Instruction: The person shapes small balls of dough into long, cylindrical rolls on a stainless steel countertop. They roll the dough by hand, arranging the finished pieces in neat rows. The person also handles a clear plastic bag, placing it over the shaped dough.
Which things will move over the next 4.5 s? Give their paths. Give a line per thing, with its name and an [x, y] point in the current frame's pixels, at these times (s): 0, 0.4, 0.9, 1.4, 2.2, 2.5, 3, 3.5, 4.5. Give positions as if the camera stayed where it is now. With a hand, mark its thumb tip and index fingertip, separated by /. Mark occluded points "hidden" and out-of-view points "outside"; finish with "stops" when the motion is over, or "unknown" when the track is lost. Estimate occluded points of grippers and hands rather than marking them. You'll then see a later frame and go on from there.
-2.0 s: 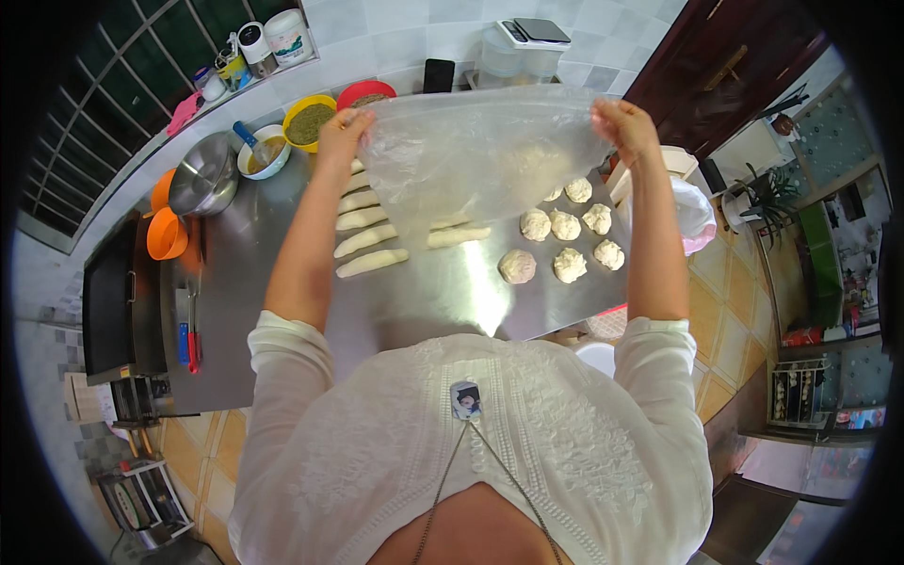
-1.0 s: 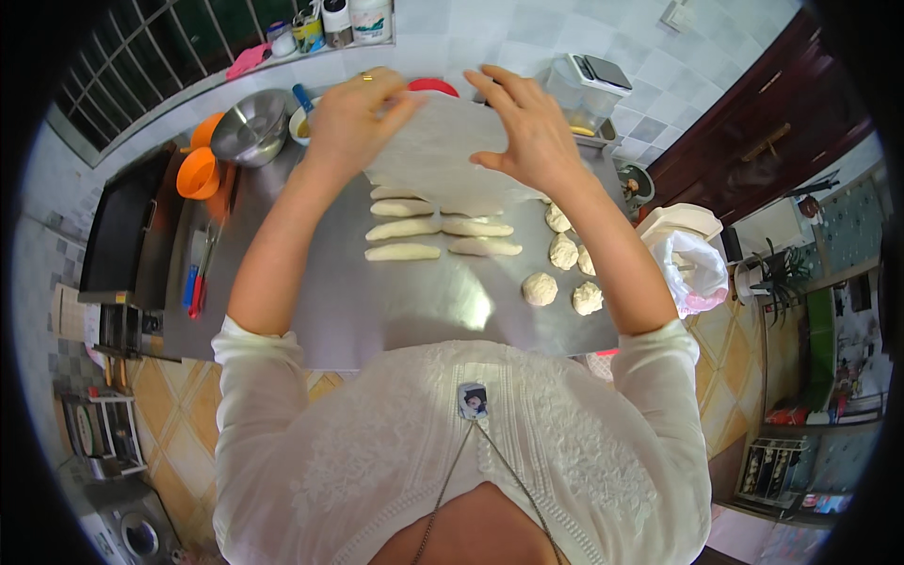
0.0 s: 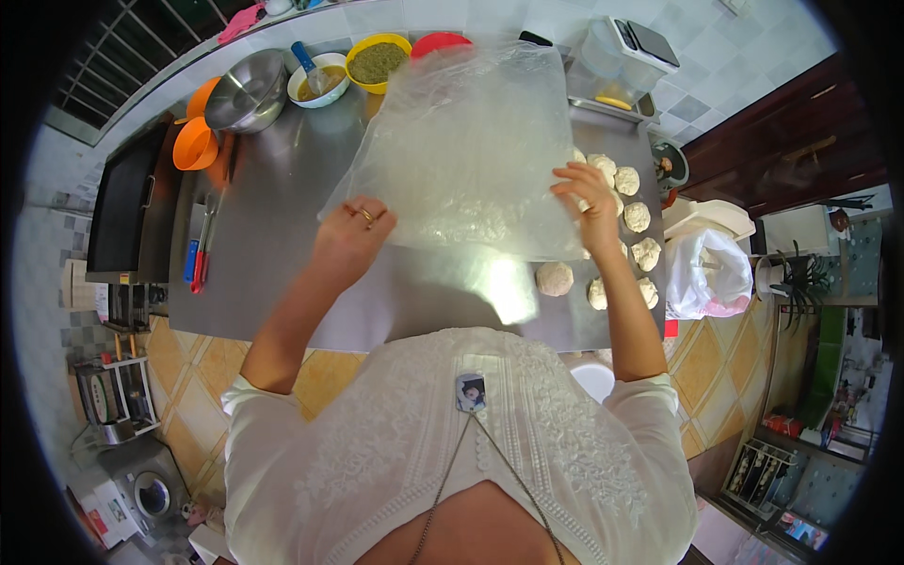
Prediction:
clear plastic bag: [466, 155] [455, 189] [449, 199] [446, 197] [447, 190] [453, 196] [452, 184] [453, 195] [453, 195]
piece of dough: [554, 278] [554, 278] [554, 278] [554, 278] [554, 278] [554, 278] [554, 278] [531, 301] [520, 318]
left hand: [380, 226]/[388, 219] [405, 269]/[407, 260] [442, 140]/[428, 118] [386, 150]/[362, 132] [396, 226]/[379, 189] [426, 144]/[419, 120] [409, 242]/[394, 208] [499, 294]/[514, 262] [513, 330]/[508, 317]
right hand: [560, 194]/[558, 188] [525, 231]/[518, 225] [489, 134]/[497, 116] [514, 191]/[534, 167] [496, 195]/[514, 170] [478, 137]/[488, 115] [485, 251]/[494, 216] [533, 312]/[535, 293] [534, 292]/[538, 290]

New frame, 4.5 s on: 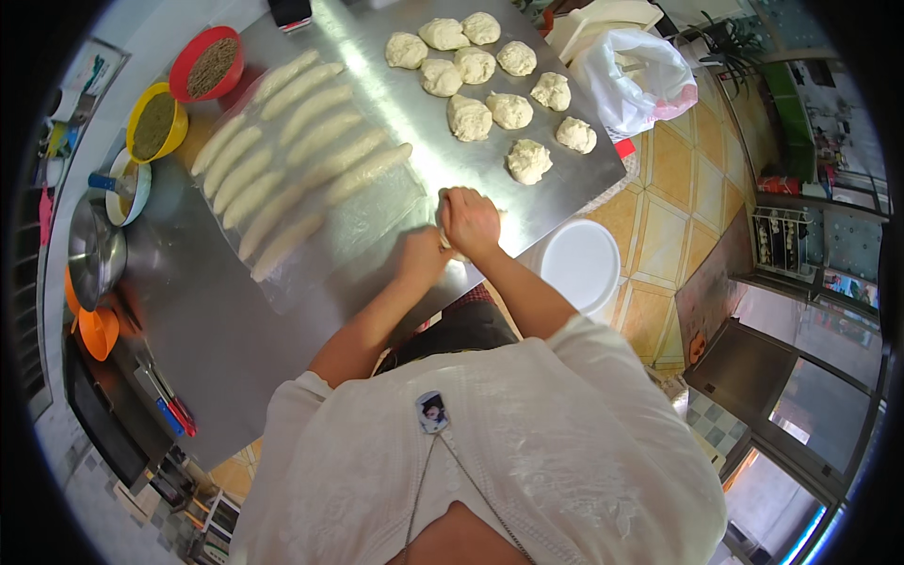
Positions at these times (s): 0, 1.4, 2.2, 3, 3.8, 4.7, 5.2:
piece of dough: [452, 243] [470, 233] [478, 230] [363, 9] [359, 24] stops
piece of dough: [405, 51] [405, 51] [405, 51] [400, 55] [456, 218] [469, 195] [477, 190]
left hand: [456, 256]/[442, 246] [482, 219]/[484, 193] [444, 248]/[459, 223] [394, 63]/[389, 37] [461, 221]/[446, 203] [452, 173]/[451, 159] [481, 171]/[467, 128]
right hand: [448, 208]/[451, 203] [452, 222]/[461, 191] [505, 237]/[495, 221] [406, 13]/[403, 7] [449, 178]/[456, 176] [452, 176]/[458, 164] [476, 176]/[486, 142]

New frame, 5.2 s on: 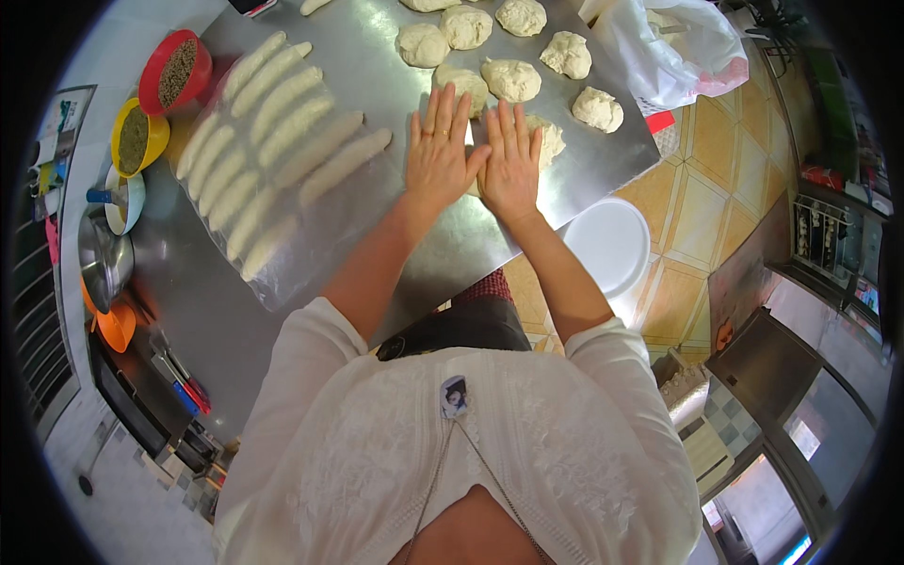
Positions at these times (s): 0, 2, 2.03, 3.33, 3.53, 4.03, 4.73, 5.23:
piece of dough: [475, 184] hidden hidden hidden hidden outside stops
piece of dough: [428, 3] [448, 228] [447, 227] [472, 217] [471, 184] [411, 70] [349, 6] [349, 6]
piece of dough: outside outside outside outside outside outside outside [468, 247]
left hand: [483, 158]/[465, 108] [456, 235]/[439, 222] [455, 229]/[438, 217] [482, 216]/[472, 170] [479, 167]/[467, 119] [385, 97]/[400, 69] [342, 91]/[335, 58] [458, 264]/[457, 229]
right hand: [478, 163]/[489, 123] [436, 194]/[450, 195] [433, 189]/[447, 190] [471, 207]/[478, 170] [473, 165]/[483, 124] [445, 69]/[426, 54] outside [476, 233]/[474, 220]

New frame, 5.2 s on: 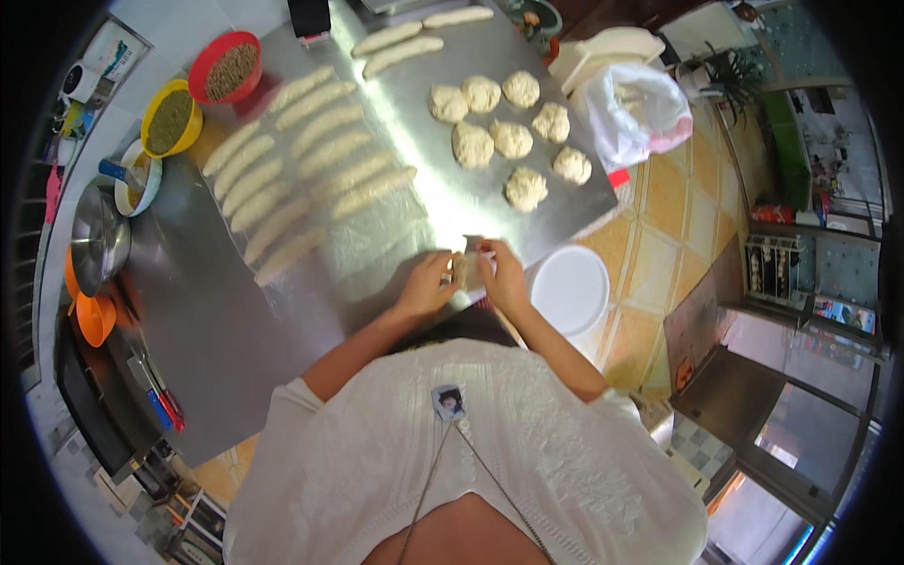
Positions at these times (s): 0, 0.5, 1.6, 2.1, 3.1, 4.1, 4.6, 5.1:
piece of dough: [470, 270] [459, 280] [478, 257] [479, 259] [477, 33] stops
piece of dough: [448, 103] [448, 103] [448, 103] [448, 103] [443, 109] [447, 260] [454, 237] [480, 215]
left hand: [458, 286]/[458, 256] [460, 281]/[451, 260] [476, 269]/[470, 237] [457, 282]/[470, 252] [455, 120]/[445, 105] [456, 271]/[442, 247] [438, 222]/[446, 210] [488, 210]/[478, 170]
right hand: [475, 260]/[474, 249] [457, 247]/[461, 248] [477, 265]/[485, 232] [498, 272]/[494, 245] [500, 98]/[497, 87] [444, 226]/[448, 224] [450, 209]/[454, 197] [474, 202]/[481, 172]

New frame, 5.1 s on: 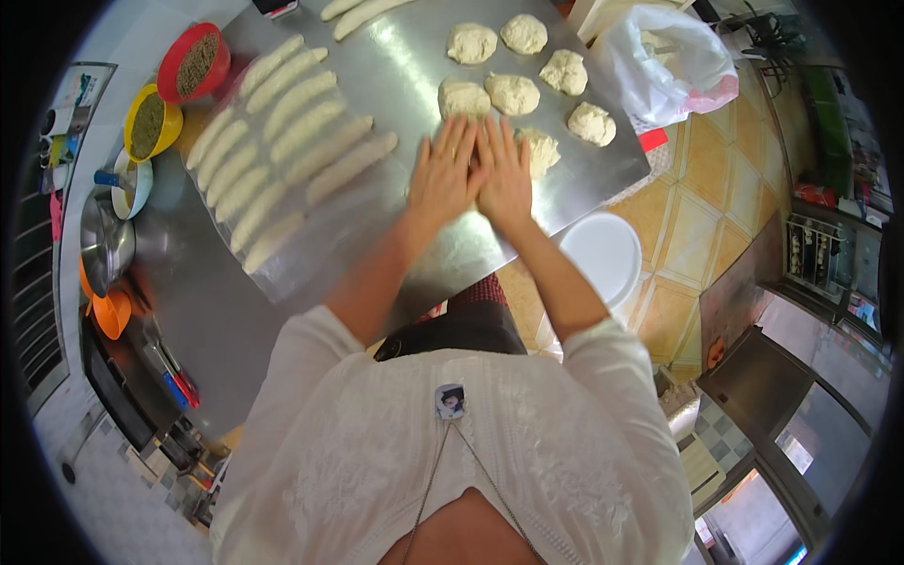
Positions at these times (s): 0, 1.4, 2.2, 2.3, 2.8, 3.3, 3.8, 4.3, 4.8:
piece of dough: [473, 184] [385, 24] stops
piece of dough: [472, 44] [482, 45] [456, 225] [456, 216] [440, 222] [454, 199] [466, 192] [461, 223] [471, 1]
left hand: [487, 175]/[472, 130] [401, 265]/[401, 224] [458, 238]/[443, 210] [458, 222]/[437, 197] [447, 229]/[429, 206] [451, 180]/[450, 156] [477, 158]/[462, 115] [438, 240]/[448, 209] [456, 18]/outside
right hand: [470, 168]/[476, 132] [472, 54]/[474, 32] [459, 180]/[465, 178] [447, 167]/[455, 163] [423, 180]/[432, 177] [435, 178]/[439, 159] [463, 161]/[466, 123] [496, 221]/[481, 199] [493, 4]/outside

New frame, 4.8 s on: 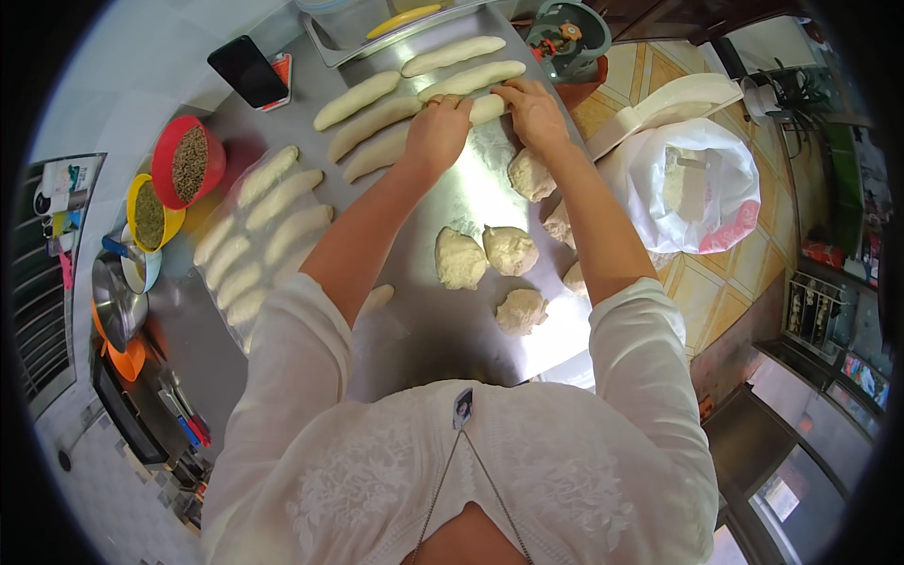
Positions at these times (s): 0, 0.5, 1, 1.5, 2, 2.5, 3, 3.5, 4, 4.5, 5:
piece of dough: [530, 175] [539, 171] [438, 369] [435, 358] [442, 377] [455, 378] [463, 363] [404, 195] [403, 176] stops
piece of dough: [459, 258] [460, 298] [362, 408] stops
piece of dough: [510, 250] [510, 250] [510, 250] [510, 250] [510, 250] [510, 250] [510, 250] [507, 248] [504, 246] [451, 387] [435, 386]
left hand: [466, 128]/[468, 103] [466, 308]/[465, 286] [418, 383]/[412, 359] [452, 369]/[440, 354] [429, 387]/[430, 380] [463, 390]/[464, 356] [450, 376]/[456, 349] [393, 217]/[400, 191] [393, 286]/[385, 253] [446, 386]/[443, 359] [446, 373]/[436, 359]
right hand: [509, 108]/[500, 85] [520, 170]/[527, 157] [452, 345]/[454, 326] [436, 331]/[443, 329] [435, 364]/[441, 358] [452, 379]/[464, 350] [472, 379]/[481, 351] [435, 198]/[419, 181] [500, 257]/[491, 230] [466, 352]/[470, 338] [433, 350]/[440, 345]

